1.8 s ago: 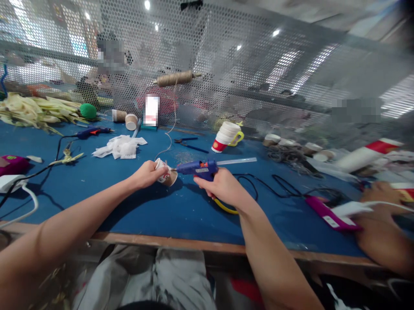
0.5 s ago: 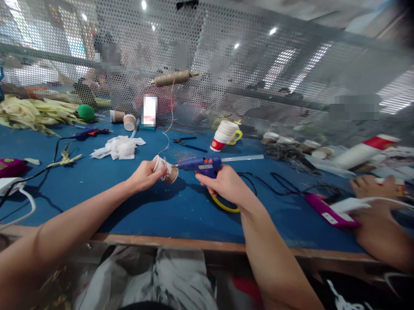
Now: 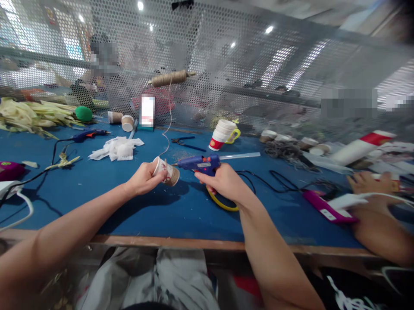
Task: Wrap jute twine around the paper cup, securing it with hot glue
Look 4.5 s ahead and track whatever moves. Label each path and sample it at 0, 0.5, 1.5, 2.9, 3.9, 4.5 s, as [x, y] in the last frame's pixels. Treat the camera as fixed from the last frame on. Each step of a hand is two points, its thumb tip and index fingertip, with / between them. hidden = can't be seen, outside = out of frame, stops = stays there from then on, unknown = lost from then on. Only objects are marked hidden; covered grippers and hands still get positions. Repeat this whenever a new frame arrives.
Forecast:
blue hot glue gun: [202, 164] [209, 149] [207, 156] stops
left hand: [167, 171]/[161, 180] [165, 168]/[160, 178] [171, 177]/[163, 185] [171, 173]/[170, 182] [171, 175]/[166, 185] [169, 172]/[170, 181]
right hand: [195, 174]/[204, 184] [203, 154]/[206, 158] [169, 160]/[172, 162] [179, 158]/[179, 155] [175, 165]/[174, 161] [183, 155]/[181, 153]

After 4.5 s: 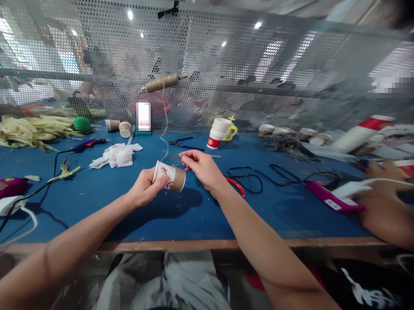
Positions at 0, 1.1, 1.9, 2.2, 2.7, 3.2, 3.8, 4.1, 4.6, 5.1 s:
twine-wrapped paper cup: [170, 177] [162, 168] [168, 178] [169, 182] [169, 182] [166, 178] stops
blue hot glue gun: [202, 157] [202, 157] [202, 157] [202, 157] [201, 153] [201, 151] [195, 165] [195, 166] [196, 167] [196, 170]
jute twine strand: [165, 141] [161, 137] [164, 140] [165, 141] [158, 137] stops
left hand: [168, 175]/[170, 184] [161, 163]/[164, 170] [172, 177]/[171, 177] [173, 178]/[169, 185] [171, 175]/[169, 183] [169, 173]/[166, 182] stops
right hand: [181, 157]/[178, 155] [170, 171]/[176, 171] [181, 162]/[178, 168] [179, 161]/[166, 171] [187, 154]/[184, 158] [203, 161]/[203, 159] [188, 177]/[193, 181] [189, 178]/[196, 185] [190, 179]/[198, 186] [191, 180]/[200, 189]

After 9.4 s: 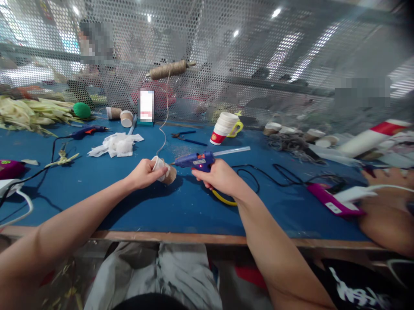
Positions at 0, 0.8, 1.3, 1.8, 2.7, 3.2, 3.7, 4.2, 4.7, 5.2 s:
twine-wrapped paper cup: [164, 171] [164, 170] [163, 169] [165, 170] [167, 169] [169, 171] [173, 176] stops
blue hot glue gun: [199, 160] [201, 164] [198, 165] [204, 161] [206, 142] [204, 149] stops
jute twine strand: [162, 127] [162, 127] [162, 127] [162, 127] [162, 127] [162, 127] [172, 128] [180, 128] stops
left hand: [168, 168]/[159, 178] [168, 166]/[167, 173] [167, 164]/[166, 171] [168, 167]/[162, 177] [169, 168]/[161, 178] [170, 172]/[164, 180] [174, 179]/[165, 186] [175, 169]/[172, 179] [174, 172]/[171, 181] [172, 173]/[162, 185]
right hand: [192, 172]/[199, 179] [193, 175]/[201, 183] [192, 178]/[202, 186] [195, 172]/[204, 180] [203, 147]/[206, 153] [188, 146]/[191, 155] [171, 156]/[173, 157] [183, 150]/[185, 150] [179, 152]/[182, 155] [176, 156]/[178, 159]

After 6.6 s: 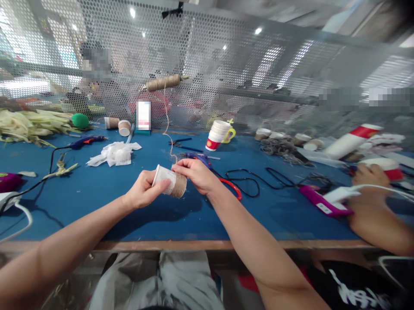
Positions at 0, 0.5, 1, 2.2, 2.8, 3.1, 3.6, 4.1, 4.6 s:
twine-wrapped paper cup: [170, 182] [170, 181] [163, 172] [160, 171] [168, 181] [168, 181] [168, 182] [171, 186] [170, 187]
jute twine strand: [170, 138] [168, 138] [161, 136] [161, 136] [170, 139] [173, 138] [171, 139] [167, 143] [157, 141]
left hand: [169, 181]/[160, 192] [169, 179]/[163, 191] [165, 165]/[168, 173] [162, 166]/[166, 168] [170, 184]/[170, 183] [170, 183]/[170, 183] [171, 185]/[170, 184] [173, 194]/[171, 191] [173, 180]/[173, 185]
right hand: [170, 167]/[173, 170] [173, 161]/[172, 169] [173, 165]/[172, 174] [170, 174]/[169, 163] [168, 168]/[171, 169] [169, 167]/[172, 167] [168, 168]/[172, 169] [168, 167]/[168, 168] [156, 164]/[155, 164]

